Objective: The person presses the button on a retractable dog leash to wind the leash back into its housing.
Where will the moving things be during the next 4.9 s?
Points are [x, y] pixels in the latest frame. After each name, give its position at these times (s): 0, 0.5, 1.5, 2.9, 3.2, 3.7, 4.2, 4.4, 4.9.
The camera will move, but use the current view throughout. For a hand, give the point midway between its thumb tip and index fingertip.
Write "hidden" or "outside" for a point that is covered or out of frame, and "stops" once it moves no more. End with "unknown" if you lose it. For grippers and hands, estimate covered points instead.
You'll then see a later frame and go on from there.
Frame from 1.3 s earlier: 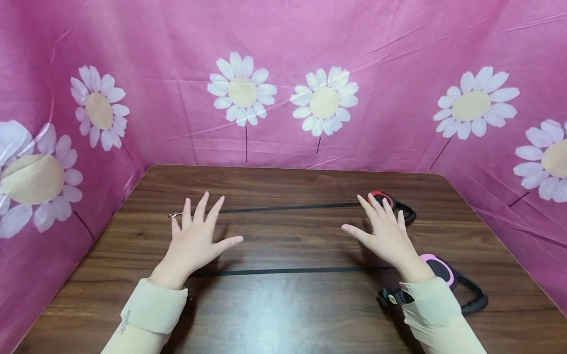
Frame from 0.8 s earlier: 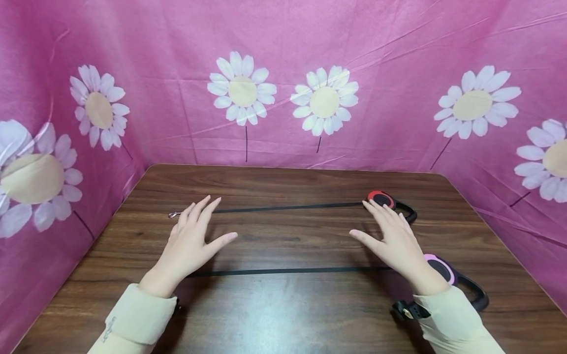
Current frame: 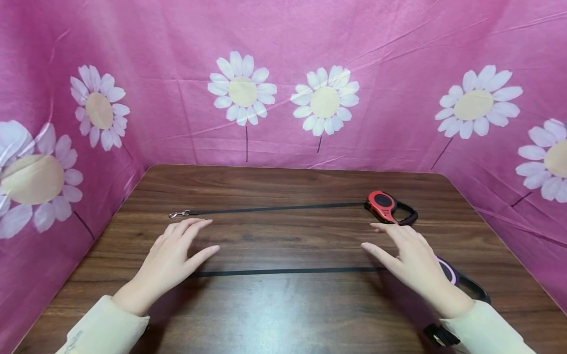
pink retractable dog leash: [446, 271] [446, 271] [433, 273] [434, 274] [431, 270] [431, 266] [432, 262] [431, 260] [426, 258]
left hand: [217, 236] [202, 253] [185, 276] [176, 279] [176, 278] [178, 273] [178, 262] [177, 260] [172, 259]
right hand: [374, 237] [392, 247] [431, 275] [446, 285] [442, 281] [442, 281] [448, 276] [446, 277] [440, 275]

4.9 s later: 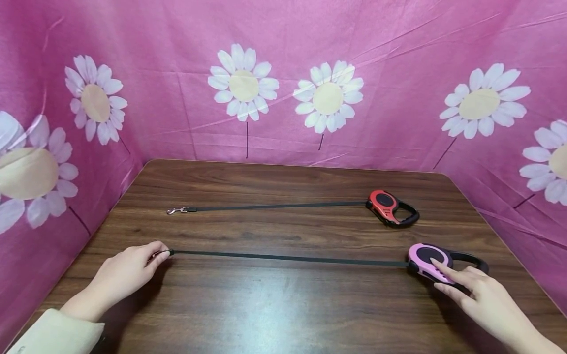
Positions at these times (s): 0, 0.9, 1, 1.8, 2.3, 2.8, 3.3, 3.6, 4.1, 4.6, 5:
pink retractable dog leash: [431, 261] [428, 252] [427, 251] [419, 248] [415, 247] [411, 245] [410, 242] [407, 238] [402, 236] [397, 235] [392, 234]
left hand: [170, 257] [175, 255] [177, 255] [183, 255] [185, 253] [190, 254] [193, 251] [196, 249] [197, 248] [202, 247] [202, 246]
right hand: [442, 277] [441, 270] [440, 270] [434, 270] [431, 267] [428, 266] [429, 262] [425, 258] [420, 256] [415, 254] [409, 253]

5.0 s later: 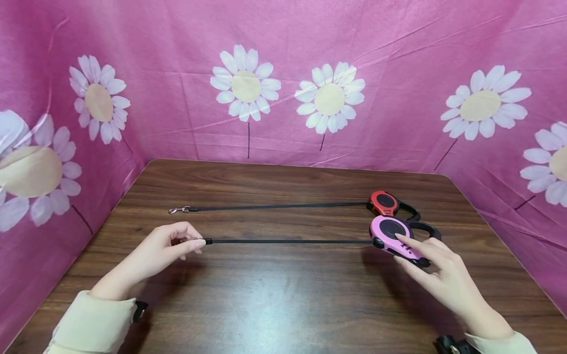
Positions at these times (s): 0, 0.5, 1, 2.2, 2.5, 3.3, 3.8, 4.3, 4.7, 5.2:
pink retractable dog leash: [392, 234] [389, 230] [384, 228] [369, 225] [365, 224] [351, 223] [339, 222] [329, 223] [323, 225] [317, 227]
left hand: [204, 245] [209, 243] [213, 242] [229, 240] [232, 237] [248, 236] [258, 239] [267, 239] [274, 242] [280, 243]
right hand: [409, 253] [403, 250] [400, 248] [385, 244] [381, 243] [364, 243] [355, 242] [343, 242] [335, 243] [327, 245]

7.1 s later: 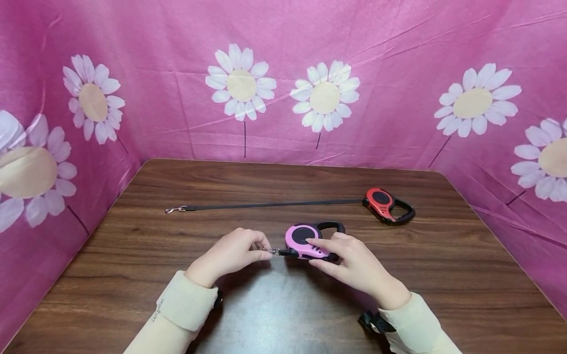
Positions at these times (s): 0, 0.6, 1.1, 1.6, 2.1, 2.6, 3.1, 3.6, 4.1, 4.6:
pink retractable dog leash: [305, 240] [302, 250] stops
left hand: [276, 258] [272, 265] [269, 270] [269, 271] [262, 255] [234, 233] [210, 220] [196, 209] [192, 212] [186, 213]
right hand: [316, 256] [312, 262] [316, 272] [318, 271] [334, 251] [371, 225] [397, 213] [400, 210] [400, 212] [396, 213]

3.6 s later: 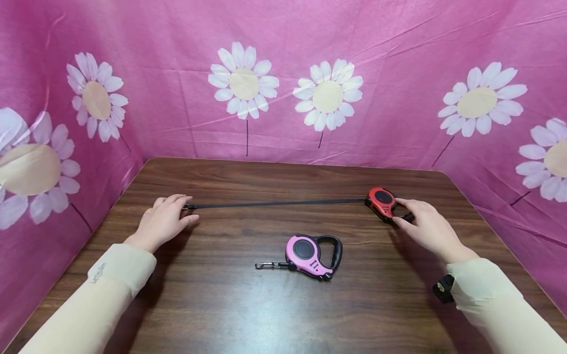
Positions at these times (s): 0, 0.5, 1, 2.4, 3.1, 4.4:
left hand: [198, 207] [194, 210] [188, 211] [181, 214] [179, 219] [183, 219]
right hand: [403, 210] [403, 212] [398, 212] [392, 210] [387, 209] [381, 209]

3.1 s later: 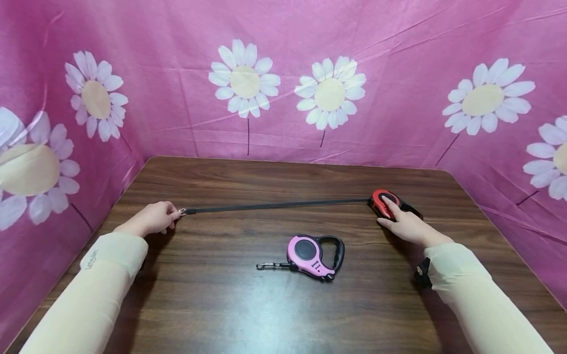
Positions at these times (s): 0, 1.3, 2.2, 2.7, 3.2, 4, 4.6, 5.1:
red retractable dog leash: [385, 204] [382, 203] [382, 201] [377, 199] [374, 198] [367, 196] [363, 196] [358, 197]
left hand: [180, 219] [184, 219] [192, 215] [196, 213] [201, 212] [205, 210] [208, 211] [214, 212]
right hand: [390, 209] [384, 209] [388, 207] [382, 205] [379, 205] [373, 205] [370, 205] [365, 205]

